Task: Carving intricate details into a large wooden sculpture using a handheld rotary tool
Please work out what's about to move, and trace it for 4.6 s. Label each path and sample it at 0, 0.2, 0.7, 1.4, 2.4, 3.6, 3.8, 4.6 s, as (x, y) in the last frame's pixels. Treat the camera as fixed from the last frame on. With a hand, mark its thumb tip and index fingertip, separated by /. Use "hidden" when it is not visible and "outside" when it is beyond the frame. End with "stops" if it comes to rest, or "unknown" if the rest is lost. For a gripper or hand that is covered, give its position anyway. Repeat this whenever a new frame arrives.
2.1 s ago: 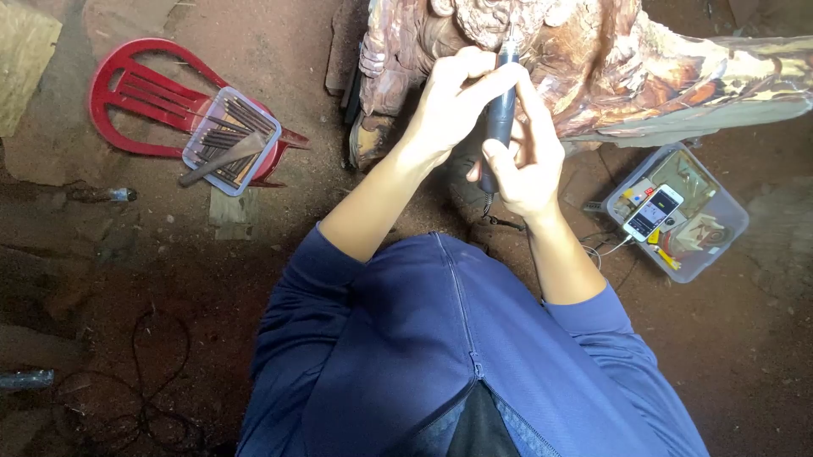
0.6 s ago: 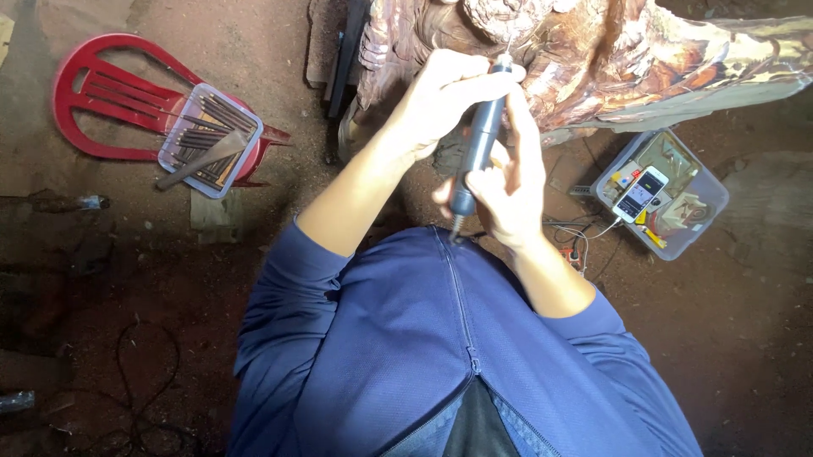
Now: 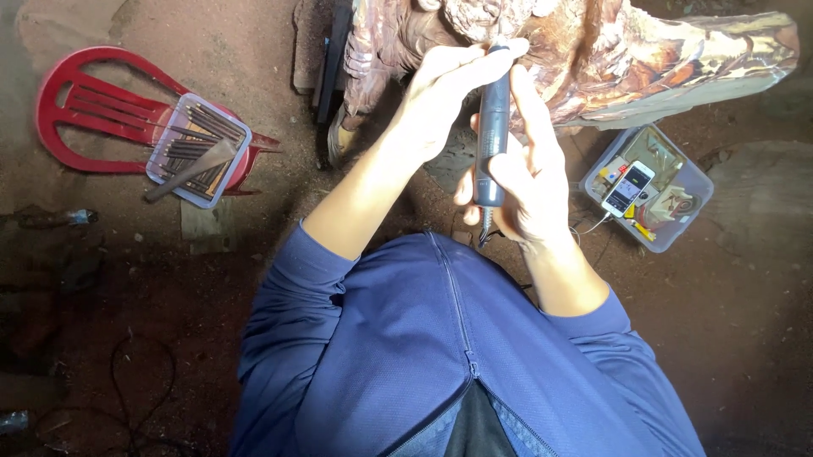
dark grey handheld rotary tool: (493, 127) (491, 127) (490, 129) (462, 100) (436, 161) (523, 217) (530, 217) (510, 137)
left hand: (505, 61)/(525, 42) (501, 61)/(522, 42) (501, 62)/(519, 42) (460, 51)/(466, 36) (425, 126)/(448, 133) unknown
right hand: (498, 162)/(523, 76) (495, 161)/(520, 76) (494, 162)/(520, 78) (444, 136)/(475, 56) (430, 197)/(454, 134) (512, 251)/(535, 190) (519, 250)/(542, 190) (479, 182)/(536, 117)

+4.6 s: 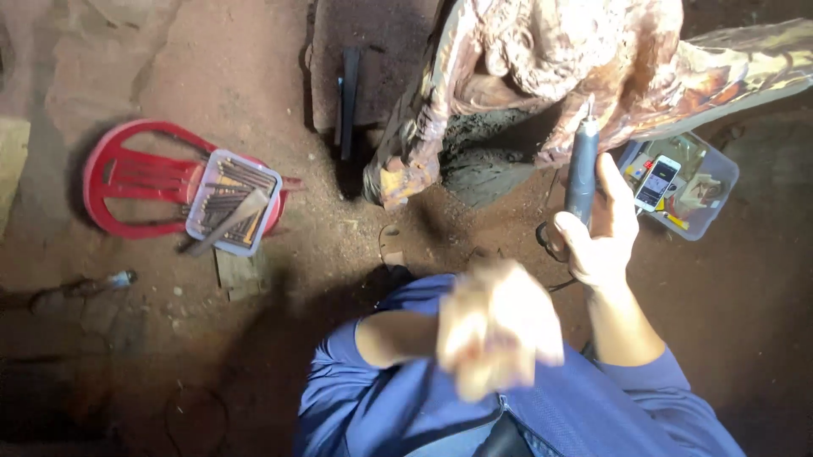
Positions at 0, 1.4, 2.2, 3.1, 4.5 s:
dark grey handheld rotary tool: (582, 175) (514, 133) (519, 136) (522, 132) (525, 133)
left hand: (555, 253)/(566, 265) (504, 101)/(526, 96) (528, 98)/(549, 103) (527, 96)/(549, 100) (531, 97)/(549, 114)
right hand: (555, 219)/(606, 155) (498, 163)/(529, 102) (495, 174)/(535, 114) (509, 172)/(538, 115) (515, 172)/(545, 119)

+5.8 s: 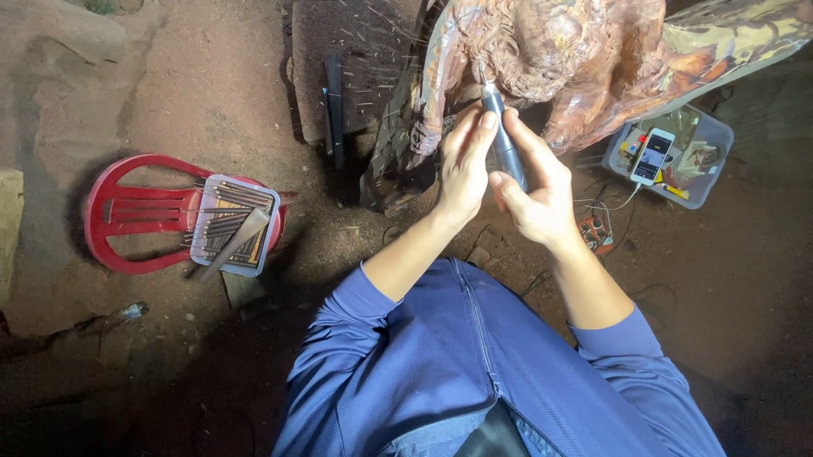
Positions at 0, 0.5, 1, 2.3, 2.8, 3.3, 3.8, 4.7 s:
left hand: (497, 109)/(510, 100) (501, 106)/(516, 104) (500, 111)/(515, 103) (502, 110)/(522, 99) (502, 104)/(521, 105) (519, 101)/(524, 95) (505, 106)/(522, 105) (504, 115)/(520, 108)
right hand: (496, 173)/(509, 117) (500, 169)/(514, 116) (497, 172)/(511, 116) (499, 178)/(515, 114) (504, 173)/(520, 109) (503, 175)/(518, 115) (510, 172)/(530, 114) (496, 175)/(518, 121)

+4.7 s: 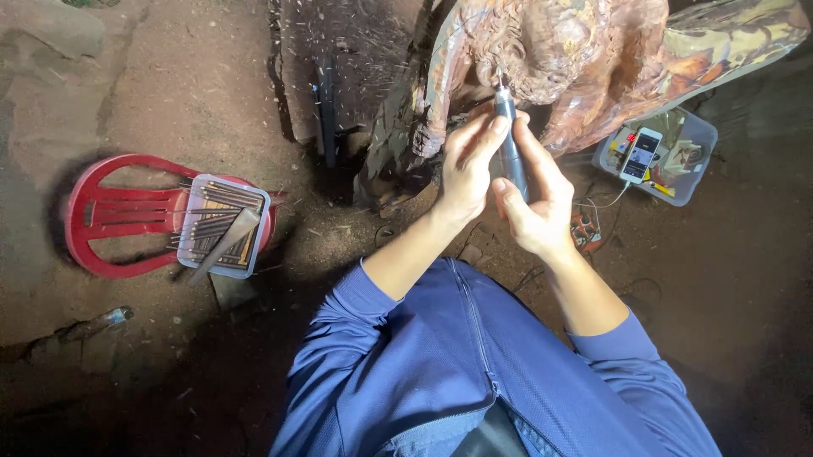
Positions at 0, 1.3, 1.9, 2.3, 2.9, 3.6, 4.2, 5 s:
dark grey handheld rotary tool: (509, 147) (509, 148) (513, 148) (511, 147) (512, 145) (533, 153) (533, 136) (534, 138)
left hand: (511, 118)/(526, 110) (508, 123)/(526, 111) (510, 123)/(528, 112) (510, 122)/(527, 111) (513, 117)/(529, 108) (527, 113)/(546, 104) (520, 84)/(545, 90) (524, 83)/(544, 85)
right hand: (500, 178)/(524, 124) (498, 177)/(522, 127) (500, 177)/(525, 128) (498, 177)/(524, 125) (500, 175)/(526, 124) (524, 187)/(541, 126) (527, 164)/(532, 94) (524, 165)/(530, 96)

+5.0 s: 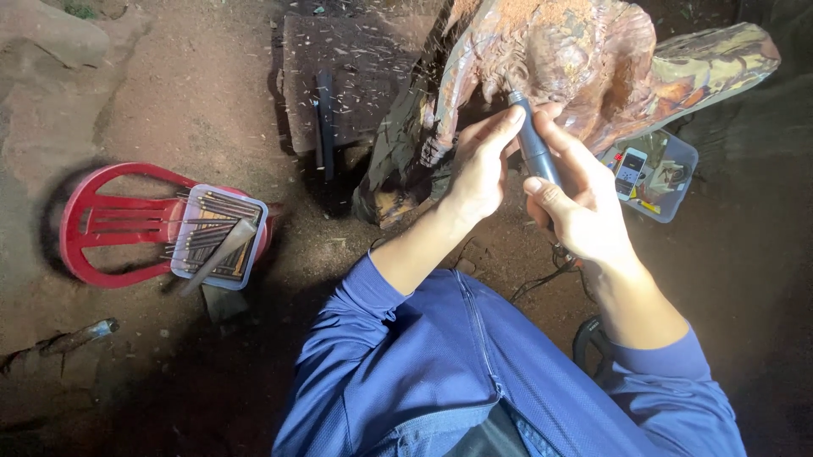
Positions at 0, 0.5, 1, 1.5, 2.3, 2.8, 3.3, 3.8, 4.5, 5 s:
dark grey handheld rotary tool: (536, 152) (533, 149) (532, 151) (541, 162) (537, 152) (531, 178) (510, 172) (510, 158) (531, 209) (549, 233)
left hand: (529, 102)/(547, 104) (525, 102)/(544, 105) (524, 105)/(542, 107) (537, 117)/(554, 119) (533, 101)/(545, 107) (536, 138)/(553, 141) (501, 141)/(525, 133) (506, 125)/(524, 120) (532, 195)/(545, 188) (546, 216)/(556, 202)
right hand: (526, 177)/(532, 114) (521, 174)/(528, 108) (519, 177)/(530, 111) (529, 192)/(540, 126) (525, 177)/(537, 111) (517, 206)/(547, 158) (501, 198)/(520, 151) (501, 184)/(521, 138) (526, 241)/(536, 197) (539, 268)/(551, 214)

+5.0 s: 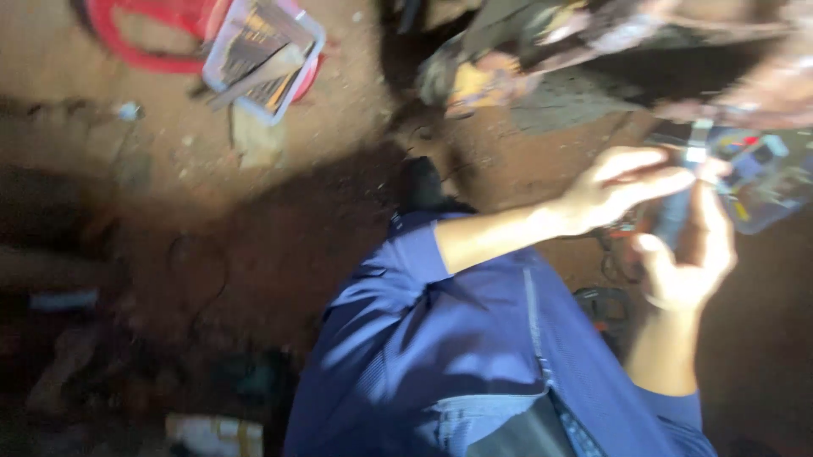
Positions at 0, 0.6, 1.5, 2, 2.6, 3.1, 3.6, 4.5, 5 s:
dark grey handheld rotary tool: (677, 203) (717, 93) (710, 84) (702, 81) (713, 74) (711, 79) (705, 79) (714, 80) (729, 79)
left hand: (683, 181)/(707, 168) (737, 31)/(768, 10) (738, 25)/(765, 24) (720, 30)/(752, 16) (759, 18)/(785, 8) (761, 20)/(788, 14) (751, 28)/(779, 25) (763, 23)/(788, 23) (801, 13)/(809, 25)
right hand: (642, 240)/(703, 181) (692, 129)/(781, 47) (676, 114)/(766, 43) (674, 101)/(765, 32) (666, 102)/(757, 36) (665, 105)/(753, 43) (657, 108)/(740, 52) (667, 113)/(748, 49) (676, 113)/(753, 41)

